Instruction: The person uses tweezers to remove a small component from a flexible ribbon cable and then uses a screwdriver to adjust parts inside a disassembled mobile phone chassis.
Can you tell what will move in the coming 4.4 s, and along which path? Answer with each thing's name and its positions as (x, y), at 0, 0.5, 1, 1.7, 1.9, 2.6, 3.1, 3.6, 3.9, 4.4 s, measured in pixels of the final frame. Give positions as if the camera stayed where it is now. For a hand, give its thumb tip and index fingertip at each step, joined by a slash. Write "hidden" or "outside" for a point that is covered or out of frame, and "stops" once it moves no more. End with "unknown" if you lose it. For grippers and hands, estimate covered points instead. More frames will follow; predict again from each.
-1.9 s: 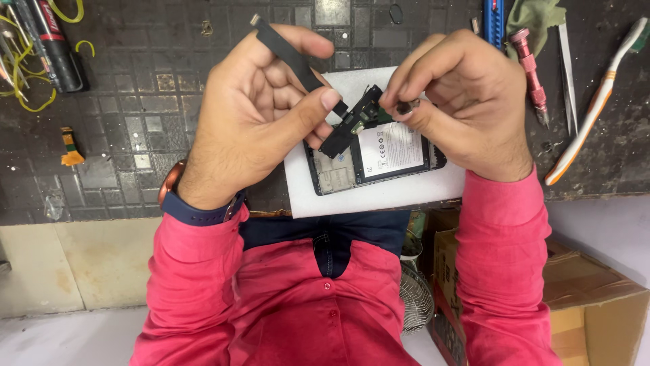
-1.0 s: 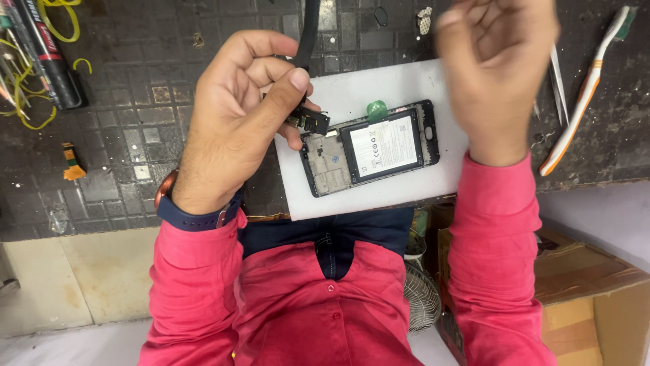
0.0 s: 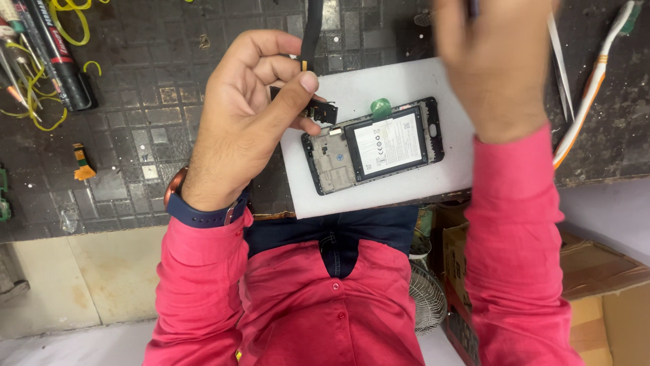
black circuit board with ribbon cable: (314, 106) (321, 112) (328, 116) stops
small black rubber pad: hidden hidden (476, 148) (489, 188) (503, 182) (441, 127) (434, 126) stops
left hand: (310, 80)/(301, 46) (315, 86)/(306, 50) (321, 92)/(313, 55) stops
right hand: outside (498, 98)/(512, 99) (467, 155)/(484, 144) (501, 199)/(490, 195) (511, 187)/(507, 189) (445, 140)/(454, 136) (439, 140)/(440, 127) (438, 144)/(443, 134) (436, 153)/(437, 140) (440, 143)/(451, 136)

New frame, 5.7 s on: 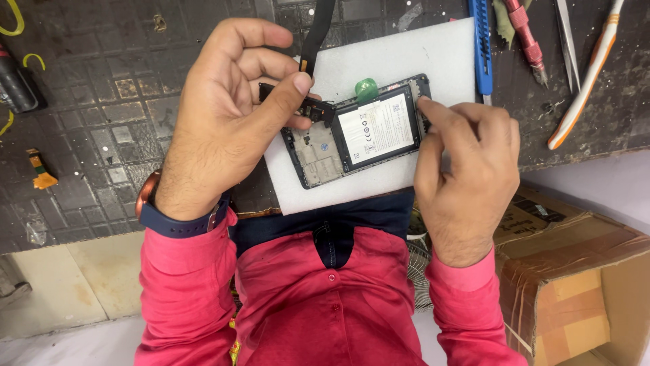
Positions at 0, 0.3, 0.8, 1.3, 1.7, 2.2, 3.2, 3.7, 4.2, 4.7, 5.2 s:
small black rubber pad: (425, 114) (427, 113) (427, 105) (446, 110) (436, 110) (425, 109) (423, 108) (427, 109) stops
left hand: (302, 81)/(287, 36) (304, 81)/(289, 36) (304, 81)/(289, 36) (293, 71)/(283, 34) (289, 70)/(277, 25) (289, 69)/(274, 26) (291, 67)/(277, 27) stops
right hand: (435, 131)/(427, 103) (432, 123)/(430, 103) (433, 114)/(435, 95) (447, 113)/(458, 104) (430, 115)/(448, 116) (417, 114)/(436, 119) (421, 147)/(426, 108) (411, 170)/(426, 122) (414, 166)/(430, 122) (407, 175)/(431, 126) (434, 128)/(432, 104)

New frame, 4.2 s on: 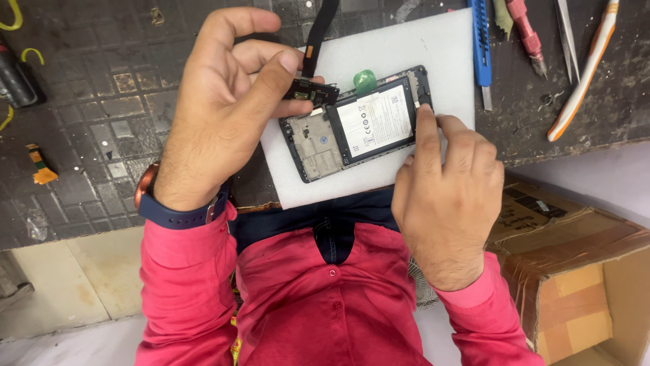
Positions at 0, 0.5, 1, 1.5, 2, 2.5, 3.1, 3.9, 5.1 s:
black circuit board with ribbon cable: (306, 87) (305, 89) (306, 88) (313, 88) (310, 90) (307, 89) (302, 91) (303, 90) (279, 79)
small black rubber pad: (425, 101) (425, 103) (427, 105) (431, 103) (430, 108) (465, 98) (441, 117) (423, 105) hidden
right hand: (414, 158)/(430, 113) (407, 167)/(431, 117) (434, 119)/(431, 94) (430, 109)/(434, 91) (430, 120)/(435, 97) (459, 102)/(476, 88) (442, 123)/(454, 119) (429, 116)/(431, 105) (460, 71)/(462, 67)

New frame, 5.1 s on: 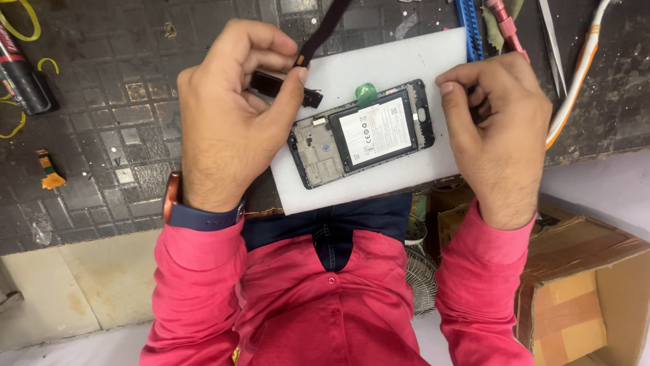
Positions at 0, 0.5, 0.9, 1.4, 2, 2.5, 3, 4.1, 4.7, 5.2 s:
small metal-backed button component: hidden (401, 4) (466, 72) (409, 180) (420, 238) (376, 201) (375, 198) (378, 181) (428, 115) (423, 104)
left hand: (296, 70)/(282, 46) (296, 66)/(279, 55) (310, 86)/(288, 74) (363, 174)/(350, 136) (356, 220)/(344, 171) (368, 225)/(362, 181) (359, 200)/(370, 177) (363, 186)/(357, 171) (363, 167)/(354, 157) (362, 170)/(354, 158)
right hand: (452, 82)/(454, 79) (425, 12)/(437, 1) (481, 67)/(485, 76) (421, 174)/(428, 179) (414, 238)/(397, 239) (367, 191)/(366, 190) (364, 192)/(375, 173) (379, 183)/(400, 183) (431, 130)/(441, 125) (427, 124)/(434, 107)

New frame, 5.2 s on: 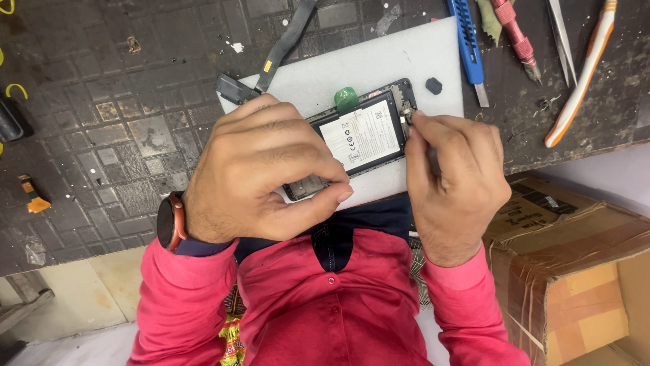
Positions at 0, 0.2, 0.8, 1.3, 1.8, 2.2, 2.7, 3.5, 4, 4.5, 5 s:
small metal-backed button component: (408, 110) (407, 109) (409, 115) (408, 111) (408, 120) (408, 120) (408, 120) (408, 120) (408, 120) (408, 120) (406, 126)
red precision screwdriver: (516, 36) (516, 36) (516, 36) (516, 36) (516, 36) (516, 36) (516, 36) (520, 27) outside (511, 134) (492, 138)
left hand: (340, 190)/(329, 179) (341, 189)/(329, 179) (342, 189)/(331, 179) (344, 187)/(330, 176) (343, 181)/(329, 174) (331, 152)/(317, 151) (264, 88)/(256, 99) (270, 104)/(256, 118) (278, 108)/(265, 123) (282, 103)/(269, 118) (284, 105)/(269, 114)
right hand: (415, 130)/(419, 114) (416, 134)/(418, 113) (420, 146)/(425, 118) (421, 154)/(419, 122) (475, 136)/(486, 111) (461, 118)/(473, 99) (465, 132)/(465, 121) (527, 75)/(550, 42) (598, 99)/(627, 89) (481, 125)/(500, 121) (462, 125)/(483, 125)

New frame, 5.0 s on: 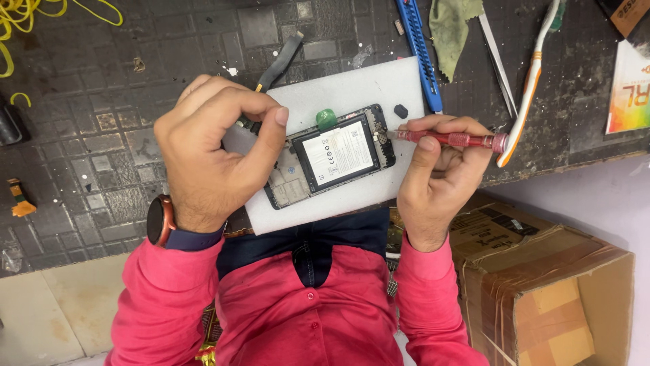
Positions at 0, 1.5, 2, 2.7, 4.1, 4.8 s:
red precision screwdriver: (450, 139) (447, 140) (460, 145) (450, 145) (452, 90) (452, 90)
left hand: (279, 105)/(267, 111) (281, 106)/(269, 112) (279, 106)/(267, 118) (279, 105)/(266, 117) (260, 101)/(253, 112) (258, 104)/(251, 114)
right hand: (426, 131)/(442, 131) (421, 131)/(442, 131) (440, 135)/(457, 133) (432, 136)/(448, 135) (417, 126)/(427, 106) (407, 127)/(413, 127)

